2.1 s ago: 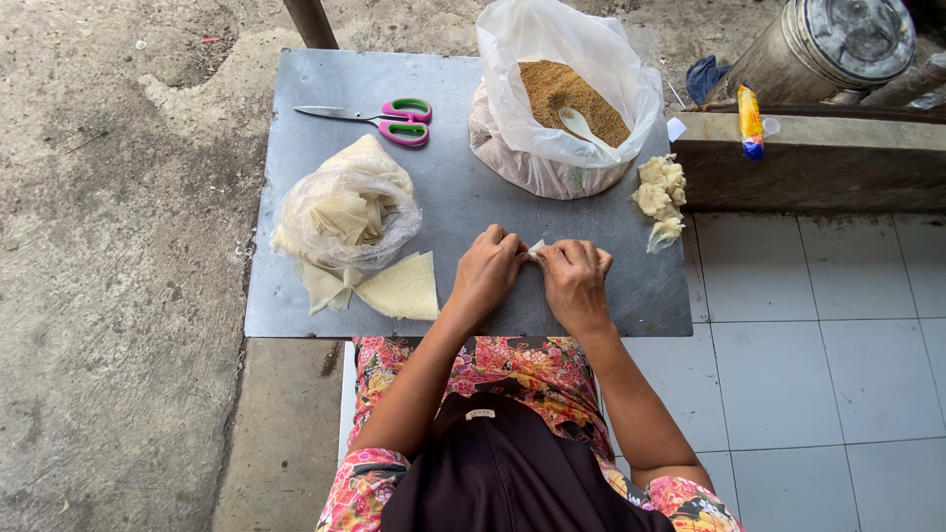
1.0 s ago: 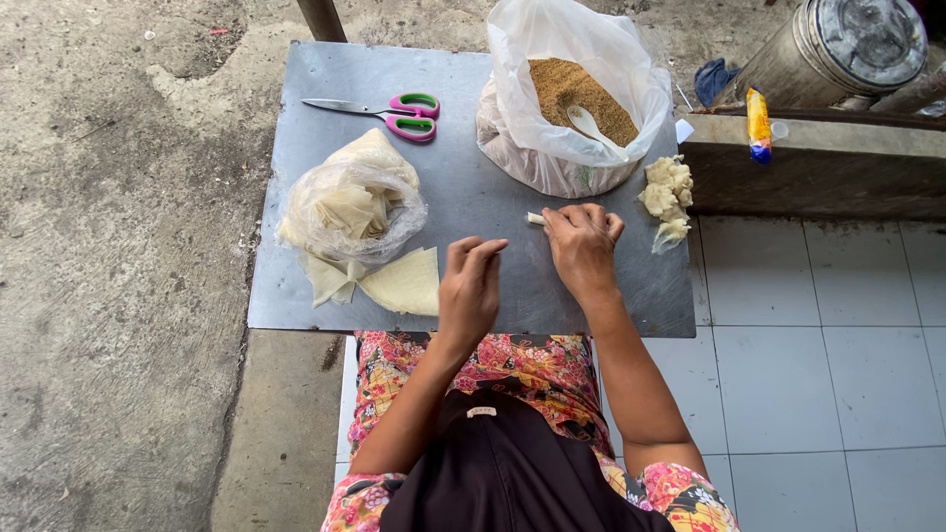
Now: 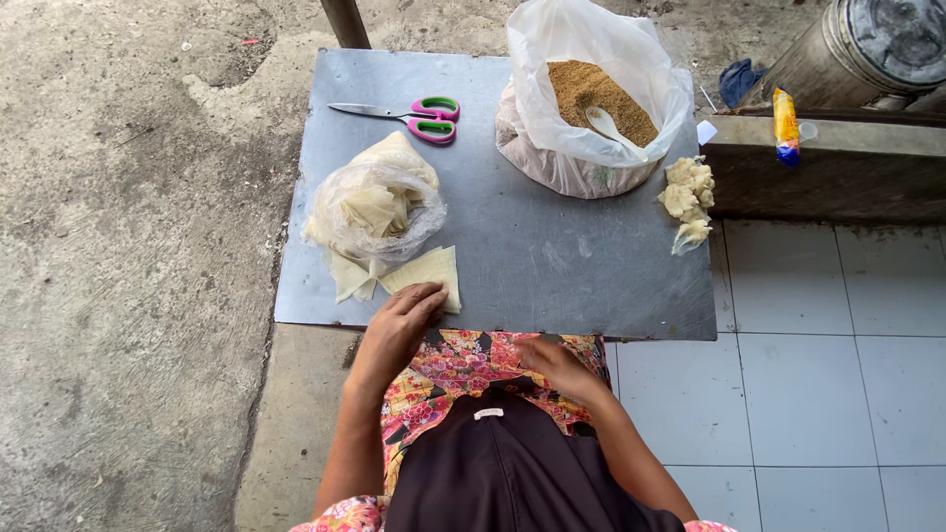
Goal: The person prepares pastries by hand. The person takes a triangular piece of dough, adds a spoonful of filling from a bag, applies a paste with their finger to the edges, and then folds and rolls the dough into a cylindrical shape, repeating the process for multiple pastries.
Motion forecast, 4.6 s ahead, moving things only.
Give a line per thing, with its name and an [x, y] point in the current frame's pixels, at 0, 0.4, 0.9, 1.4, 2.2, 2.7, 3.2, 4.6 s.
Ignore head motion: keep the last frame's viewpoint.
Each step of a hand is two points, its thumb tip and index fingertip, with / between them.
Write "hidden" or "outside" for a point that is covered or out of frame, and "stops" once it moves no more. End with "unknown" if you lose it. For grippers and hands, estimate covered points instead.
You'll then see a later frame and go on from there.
triangular pastry wrapper: [429, 275] [429, 275] [436, 276] [429, 275] [526, 253] [540, 274] [540, 271] [544, 283]
white plastic spoon: [608, 127] [608, 127] [608, 127] [608, 127] [608, 127] [608, 127] [608, 127] [622, 113]
left hand: [433, 313]/[443, 290] [431, 306]/[432, 292] [430, 296]/[428, 288] [422, 279]/[422, 282] [529, 273]/[531, 262] [548, 306]/[554, 295] [548, 306]/[551, 294] [514, 279]/[499, 277]
right hand: [522, 353]/[517, 347] [652, 328]/[641, 309] [692, 259]/[676, 230] [683, 269]/[661, 260] [667, 284]/[655, 266] [565, 265]/[547, 240] [573, 263]/[551, 236] [638, 135]/[642, 121]

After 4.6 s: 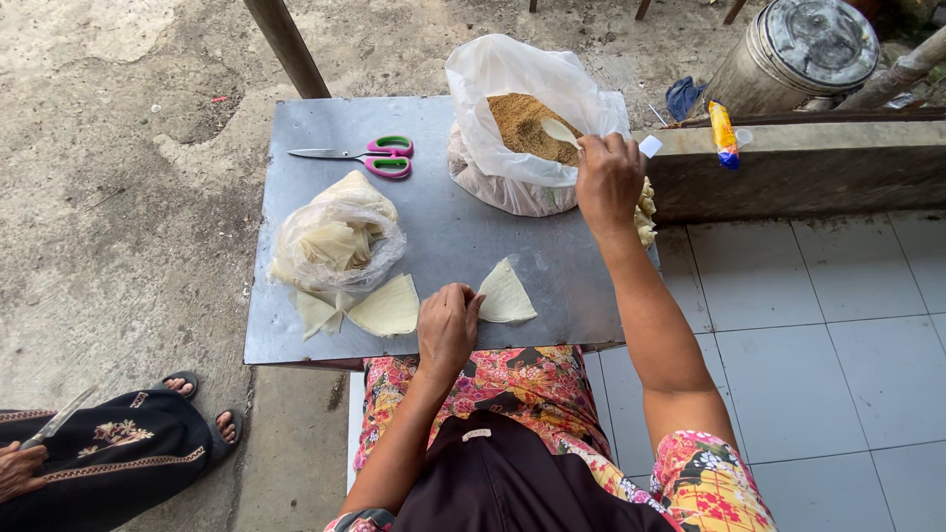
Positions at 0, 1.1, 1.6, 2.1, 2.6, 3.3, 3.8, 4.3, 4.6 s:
white plastic spoon: [563, 134] [536, 251] [517, 294] [528, 280] [553, 143] [555, 151] stops
left hand: [482, 296]/[468, 295] [469, 297]/[465, 296] [473, 295]/[469, 294] [473, 297]/[469, 297] [471, 300]/[470, 293] [490, 302]/[484, 293] [498, 309]/[489, 291] [498, 312]/[494, 297] [500, 327]/[499, 303]
right hand: [583, 152]/[585, 140] [567, 259]/[562, 253] [547, 301]/[541, 294] [561, 285]/[560, 278] [567, 146]/[574, 127] [532, 314]/[533, 301] [526, 310]/[521, 295] [513, 315]/[508, 299] [517, 325]/[510, 308]

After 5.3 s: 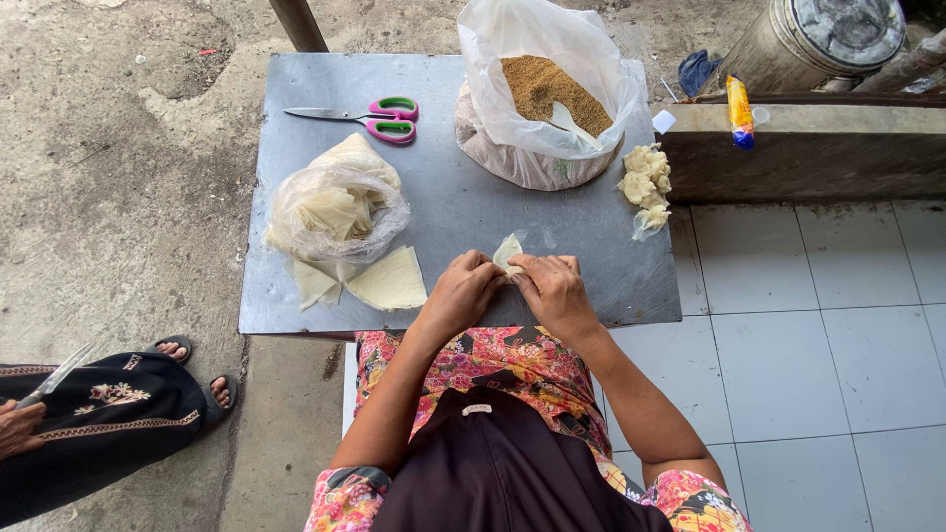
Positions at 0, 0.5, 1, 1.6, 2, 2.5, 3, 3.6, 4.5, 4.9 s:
triangular pastry wrapper: [508, 260] [511, 259] [510, 254] [511, 248] [508, 248] [508, 249] [506, 246] [508, 235] [503, 341] hidden
left hand: [502, 281]/[500, 273] [500, 267]/[495, 259] [502, 276]/[498, 268] [501, 263]/[500, 255] [498, 266]/[496, 259] [502, 259]/[494, 252] [498, 252]/[492, 245] [500, 240]/[503, 226] [444, 272]/[445, 265] [420, 309]/[399, 281]
right hand: [514, 278]/[513, 265] [515, 273]/[511, 263] [511, 278]/[510, 267] [512, 275]/[510, 257] [510, 269]/[510, 259] [513, 258]/[514, 253] [516, 259]/[512, 248] [532, 247]/[513, 211] [517, 346]/[506, 327] [491, 313]/[497, 301]

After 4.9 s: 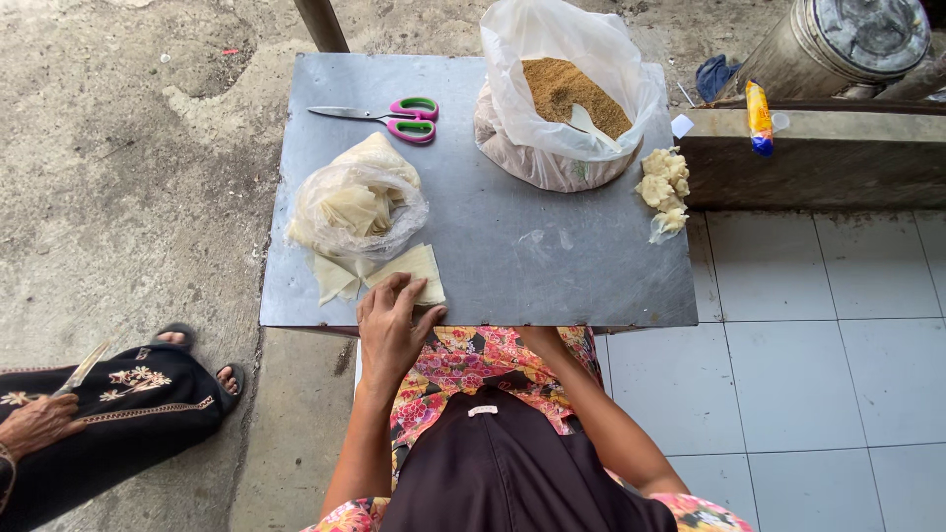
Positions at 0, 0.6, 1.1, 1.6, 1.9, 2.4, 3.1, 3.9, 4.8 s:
triangular pastry wrapper: [414, 272] [418, 268] [449, 219] [540, 267] [535, 273] [534, 270] [531, 275] [522, 277] [531, 280]
left hand: [438, 307]/[419, 279] [410, 285]/[408, 279] [455, 237]/[448, 230] [560, 298]/[551, 283] [502, 276]/[487, 264] [507, 281]/[494, 269] stops
right hand: [506, 314]/[512, 302] [538, 373]/[528, 359] [566, 363]/[557, 338] [657, 277]/[655, 258] [676, 245]/[671, 214] [675, 240]/[667, 216] [552, 268]/[534, 247] [552, 275]/[524, 253] [597, 266]/[582, 251]

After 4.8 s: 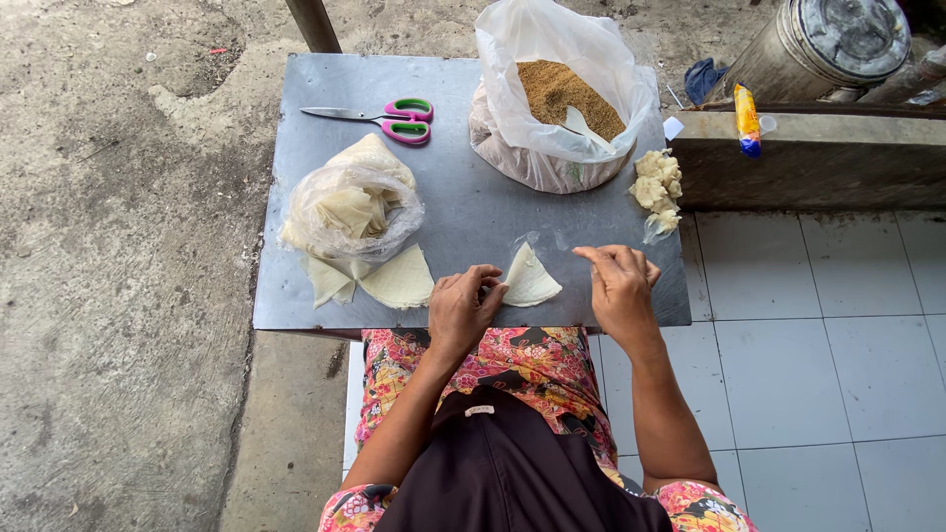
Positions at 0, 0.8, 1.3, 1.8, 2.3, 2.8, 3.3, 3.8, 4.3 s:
white plastic spoon: [581, 126] [583, 129] [579, 120] [589, 123] [549, 263] [535, 279] [588, 131] [569, 125] [569, 125]
left hand: [502, 286]/[494, 271] [498, 285]/[488, 276] [498, 285]/[488, 277] [494, 284]/[484, 276] [490, 281]/[481, 271] [488, 280]/[479, 269] [482, 282]/[482, 271] [485, 287]/[482, 273] [492, 290]/[483, 281]
right hand: [591, 267]/[576, 252] [602, 147]/[609, 127] [598, 138]/[597, 128] [616, 136]/[612, 132] [588, 272]/[579, 267] [570, 298]/[562, 291] [617, 125]/[612, 117] [607, 221]/[608, 213] [549, 300]/[552, 288]

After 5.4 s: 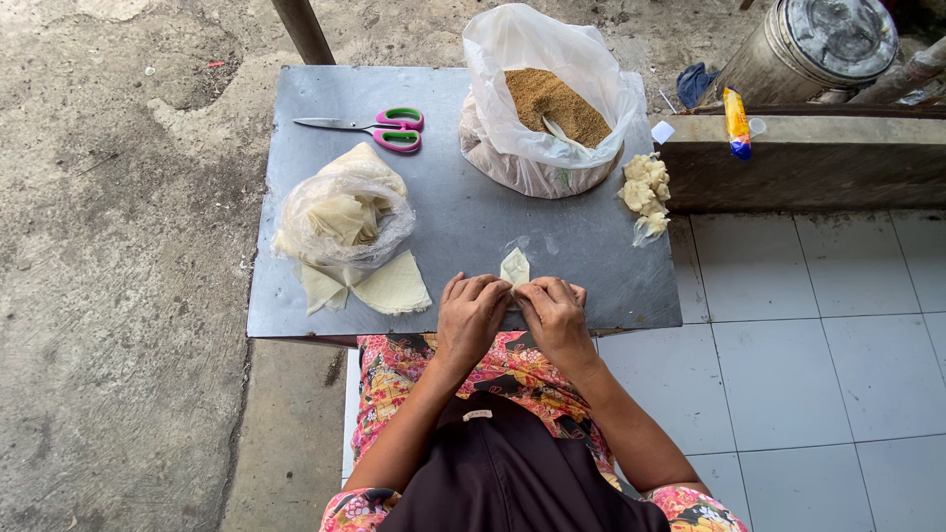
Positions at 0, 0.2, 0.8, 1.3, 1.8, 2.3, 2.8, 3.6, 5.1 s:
triangular pastry wrapper: [514, 275] [514, 274] [513, 273] [515, 273] [516, 275] [516, 269] [513, 268] [517, 261] [516, 247]
left hand: [505, 299]/[505, 286] [509, 302]/[510, 289] [516, 310]/[510, 289] [508, 300]/[510, 287] [507, 280]/[504, 271] [507, 299]/[504, 282] [508, 283]/[502, 274] [511, 273]/[504, 267] [499, 238]/[497, 228]
right hand: [517, 301]/[517, 287] [523, 312]/[519, 293] [525, 305]/[519, 290] [524, 300]/[520, 287] [522, 288]/[523, 273] [517, 292]/[517, 283] [516, 291]/[518, 281] [520, 274]/[520, 265] [523, 263]/[519, 239]

